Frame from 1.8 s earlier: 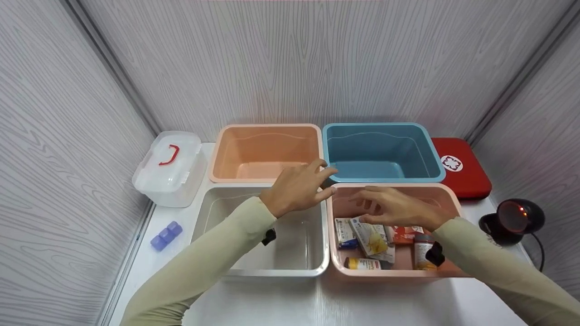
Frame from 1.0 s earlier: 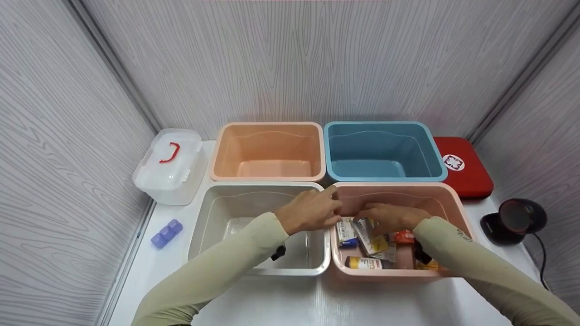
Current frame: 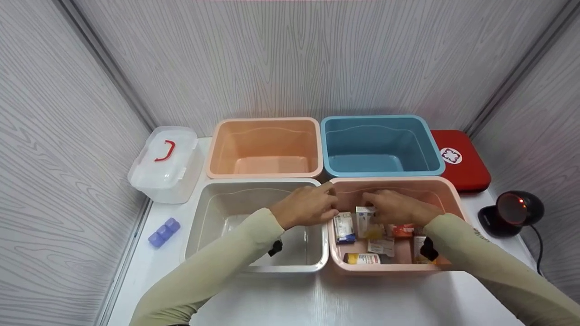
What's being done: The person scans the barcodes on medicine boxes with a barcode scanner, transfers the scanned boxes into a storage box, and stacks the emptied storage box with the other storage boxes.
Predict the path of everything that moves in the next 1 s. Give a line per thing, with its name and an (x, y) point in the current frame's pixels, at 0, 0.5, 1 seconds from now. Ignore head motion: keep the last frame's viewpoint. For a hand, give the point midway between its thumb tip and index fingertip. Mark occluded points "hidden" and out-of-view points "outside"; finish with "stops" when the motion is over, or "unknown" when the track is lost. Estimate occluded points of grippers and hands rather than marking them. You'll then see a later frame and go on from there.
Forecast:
yellow and white medicine box: (369, 223) (384, 194) (403, 178)
right hand: (361, 211) (379, 187) (407, 174)

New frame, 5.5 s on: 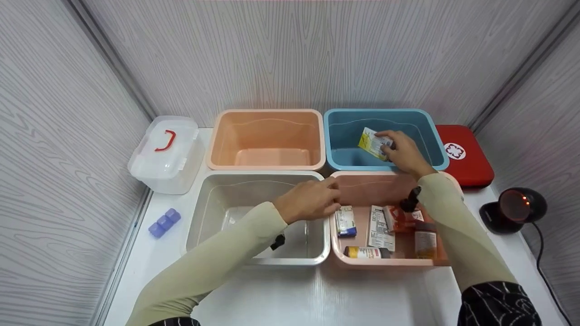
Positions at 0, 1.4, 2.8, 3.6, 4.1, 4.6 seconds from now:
yellow and white medicine box: (376, 144) (365, 158) stops
blue and white medicine box: (345, 221) (345, 221) (364, 206) (419, 183) (471, 178) (496, 189)
right hand: (375, 137) (341, 199) (361, 203) (411, 169) (473, 163) (496, 180)

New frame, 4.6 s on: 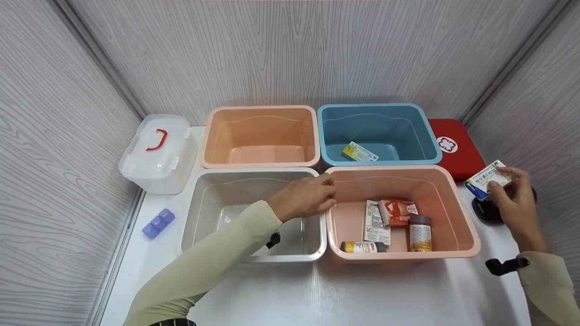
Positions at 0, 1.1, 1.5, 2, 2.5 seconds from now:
blue and white medicine box: (488, 180) (490, 181) (473, 142) (413, 129) (402, 129)
right hand: (488, 172) (493, 174) (474, 135) (412, 119) (397, 117)

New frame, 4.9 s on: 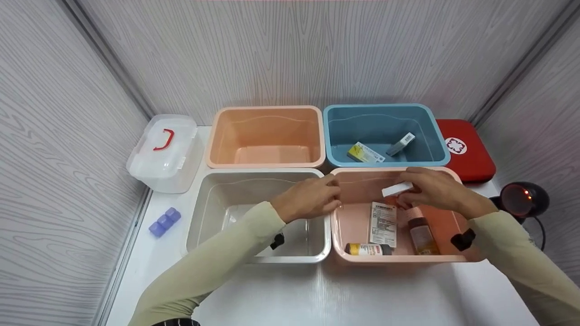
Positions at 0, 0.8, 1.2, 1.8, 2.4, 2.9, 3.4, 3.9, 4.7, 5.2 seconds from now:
red medicine box: (400, 194) (412, 171) (418, 167) (455, 162) (495, 185) (486, 200) (499, 166) (450, 127) (364, 138) (359, 150)
right hand: (393, 191) (415, 168) (414, 166) (456, 153) (500, 175) (483, 190) (512, 156) (458, 115) (367, 124) (379, 129)

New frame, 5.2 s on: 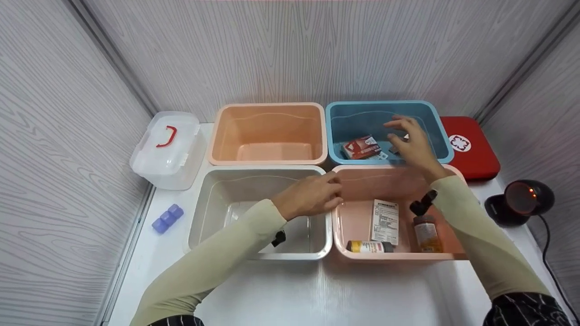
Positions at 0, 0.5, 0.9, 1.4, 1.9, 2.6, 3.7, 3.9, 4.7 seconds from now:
white medicine box with printed text: (385, 222) (385, 222) (385, 222) (385, 224) (387, 222) (394, 193) (412, 154) (434, 149) (498, 168)
right hand: (382, 126) (382, 168) (374, 198) (375, 213) (375, 203) (386, 185) (421, 151) (446, 145) (507, 169)

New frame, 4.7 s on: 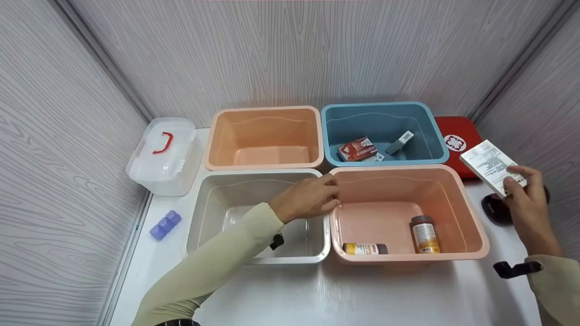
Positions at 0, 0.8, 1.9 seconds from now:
white medicine box with printed text: (492, 168) (486, 189) (448, 119)
right hand: (501, 168) (488, 191) (450, 121)

